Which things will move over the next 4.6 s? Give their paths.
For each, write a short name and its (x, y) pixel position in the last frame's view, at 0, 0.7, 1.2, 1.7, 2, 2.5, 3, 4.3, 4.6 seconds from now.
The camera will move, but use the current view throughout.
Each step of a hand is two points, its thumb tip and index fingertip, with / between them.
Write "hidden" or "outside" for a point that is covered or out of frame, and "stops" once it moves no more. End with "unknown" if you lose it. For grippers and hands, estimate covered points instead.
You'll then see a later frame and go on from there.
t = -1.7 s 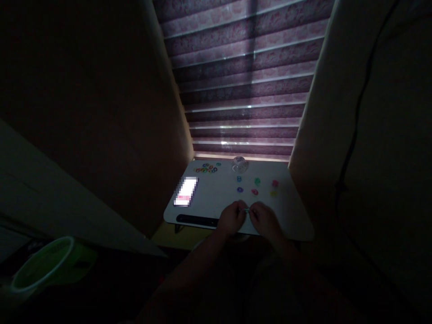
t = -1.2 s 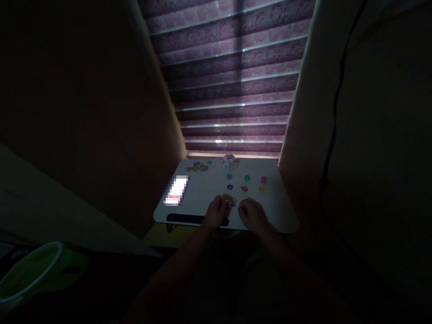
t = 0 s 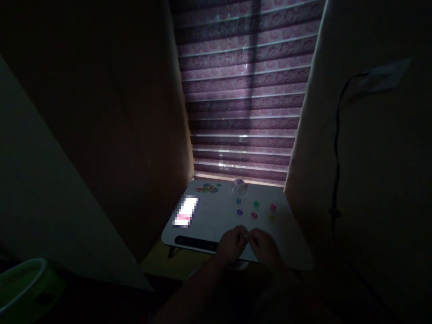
small clear plastic packet: (248, 236) (248, 236) (248, 235) (249, 237) (250, 237) (249, 236) (248, 237) hidden (249, 271)
left hand: (246, 238)/(246, 238) (246, 237)/(246, 237) (248, 237)/(246, 239) (247, 239)/(246, 239) (247, 239)/(246, 240) (248, 239)/(247, 239) (247, 238)/(247, 238) (248, 288)/(247, 290) (247, 269)/(246, 272)

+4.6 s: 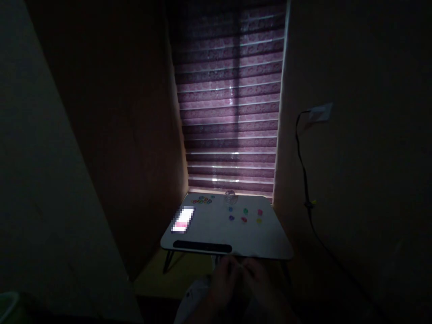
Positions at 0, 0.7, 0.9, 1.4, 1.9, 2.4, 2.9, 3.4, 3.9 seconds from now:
small clear plastic packet: (240, 266) (238, 235) (237, 234) (237, 235) (238, 235) (239, 237) stops
left hand: (238, 264)/(238, 269) (236, 236)/(236, 237) (236, 237)/(236, 239) (237, 239)/(236, 240) (238, 238)/(236, 240) (238, 240)/(237, 241) stops

